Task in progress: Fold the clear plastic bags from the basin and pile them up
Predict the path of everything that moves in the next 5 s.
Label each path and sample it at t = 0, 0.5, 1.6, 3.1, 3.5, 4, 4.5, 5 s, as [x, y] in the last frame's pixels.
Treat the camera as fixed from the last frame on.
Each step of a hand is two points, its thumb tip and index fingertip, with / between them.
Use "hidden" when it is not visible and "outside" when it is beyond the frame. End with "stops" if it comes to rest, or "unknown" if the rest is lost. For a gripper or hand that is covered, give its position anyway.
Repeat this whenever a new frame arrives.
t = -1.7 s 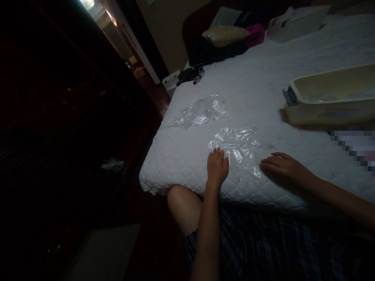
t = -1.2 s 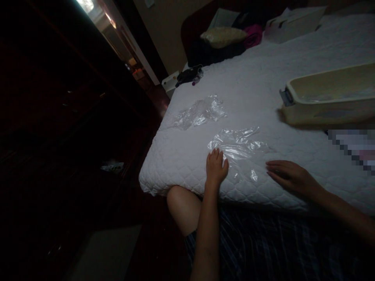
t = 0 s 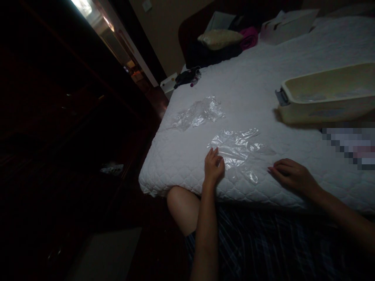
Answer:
left hand: [221, 160]/[223, 159] [223, 169]/[225, 165] [226, 167]/[227, 164] [228, 166]/[227, 166] [227, 164]/[226, 165] [226, 163]/[226, 165] [227, 163]/[224, 161] [232, 169]/[233, 169]
right hand: [271, 170]/[273, 173] [269, 169]/[267, 167] [239, 171]/[233, 168] [237, 168]/[237, 170] [238, 167]/[239, 166] [239, 168]/[232, 164] [237, 168]/[230, 165] [241, 172]/[235, 167]

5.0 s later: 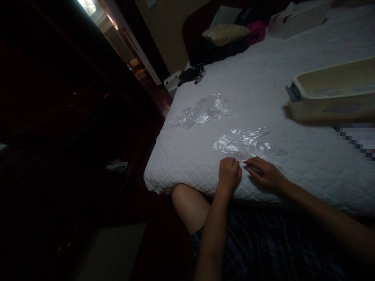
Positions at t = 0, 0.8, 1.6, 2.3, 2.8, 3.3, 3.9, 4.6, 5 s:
left hand: [239, 167]/[240, 167] [238, 169]/[240, 165] [242, 171]/[241, 170] [244, 174]/[242, 173] [244, 173]/[242, 172] [245, 172]/[243, 170] [248, 171]/[248, 168] [254, 174]/[254, 165] [254, 175]/[253, 168]
right hand: [249, 170]/[242, 165] [260, 165]/[254, 162] [260, 169]/[249, 167] [253, 166]/[251, 166] [247, 161]/[247, 158] [248, 160]/[247, 159] [269, 162]/[264, 160] [268, 163]/[259, 160] [267, 163]/[260, 161]

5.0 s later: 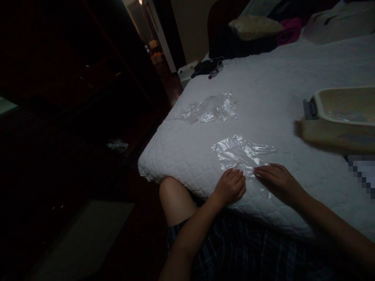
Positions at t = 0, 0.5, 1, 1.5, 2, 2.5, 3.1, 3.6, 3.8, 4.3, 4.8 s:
clear plastic bag: [243, 157] [245, 155] [246, 156] [249, 156] [251, 157] [251, 156] [250, 155] [251, 155] [250, 155] [251, 158] [251, 159]
left hand: [245, 186]/[245, 178] [245, 185]/[245, 176] [244, 186]/[246, 178] [245, 187]/[249, 182] [245, 188]/[249, 182] [245, 187]/[250, 183] [245, 187]/[250, 183] [245, 188]/[250, 183] [245, 187]/[249, 183] [256, 193]/[260, 185] [258, 194]/[260, 181]
right hand: [261, 177]/[254, 173] [260, 178]/[253, 173] [262, 178]/[256, 175] [262, 179]/[258, 176] [261, 176]/[263, 179] [256, 181]/[248, 176] [257, 180]/[245, 172] [257, 180]/[247, 172] [259, 180]/[250, 172] [287, 168]/[282, 163] [279, 172]/[272, 166]

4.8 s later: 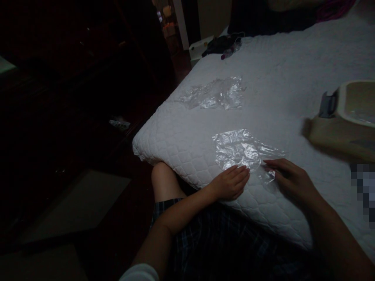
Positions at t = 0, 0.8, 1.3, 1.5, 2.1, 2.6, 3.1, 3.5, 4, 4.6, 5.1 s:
clear plastic bag: [244, 153] [245, 151] [244, 151] [244, 150] [243, 150] [243, 149] [243, 151] [243, 150] [242, 151] [255, 153] [253, 152]
left hand: [242, 189]/[249, 177] [243, 188]/[250, 177] [242, 188]/[250, 177] [243, 188]/[250, 177] [243, 188]/[250, 177] [241, 184]/[244, 170] [242, 184]/[244, 171] [242, 185]/[247, 172] [245, 187]/[247, 173] [254, 189]/[256, 176] [255, 190]/[259, 174]
right hand: [270, 170]/[264, 164] [262, 166]/[264, 160] [256, 170]/[253, 166] [254, 170]/[251, 164] [253, 170]/[246, 163] [254, 170]/[248, 164] [281, 162]/[282, 151] [275, 163]/[272, 155] [274, 164]/[269, 152] [288, 161]/[287, 151] [271, 165]/[278, 150]

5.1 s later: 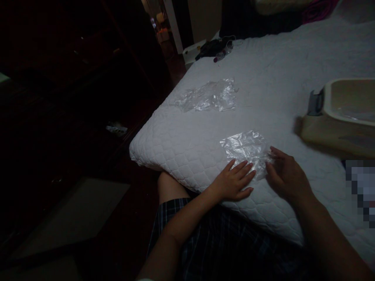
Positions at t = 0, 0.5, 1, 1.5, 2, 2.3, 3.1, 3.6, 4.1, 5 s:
clear plastic bag: [248, 152] [247, 152] [249, 155] [248, 155] [250, 157] stops
left hand: [252, 191]/[255, 174] [252, 190]/[253, 173] [238, 171]/[239, 161] [225, 152]/[224, 150] [229, 151]/[229, 148] [226, 152]/[228, 148] [225, 151]/[227, 149] [223, 152]/[228, 150] [226, 152]/[230, 150] [224, 153]/[230, 152]
right hand: [266, 164]/[272, 149] [263, 166]/[259, 159] [277, 162]/[273, 155] [268, 138]/[266, 137] [264, 144]/[265, 141] [266, 147]/[266, 142] [265, 149]/[269, 147] [268, 147]/[268, 144] [269, 145]/[267, 143] [266, 146]/[265, 143]

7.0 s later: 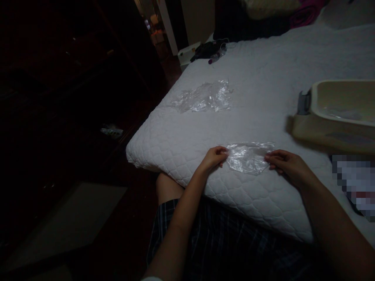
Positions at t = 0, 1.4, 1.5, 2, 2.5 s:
left hand: [229, 155]/[229, 152] [226, 157]/[229, 155] [227, 157]/[229, 154] [227, 154]/[227, 149] [237, 169]/[242, 159]
right hand: [264, 158]/[268, 157] [257, 161]/[261, 142] [245, 166]/[247, 147] [236, 178]/[236, 162] [235, 178]/[236, 163]

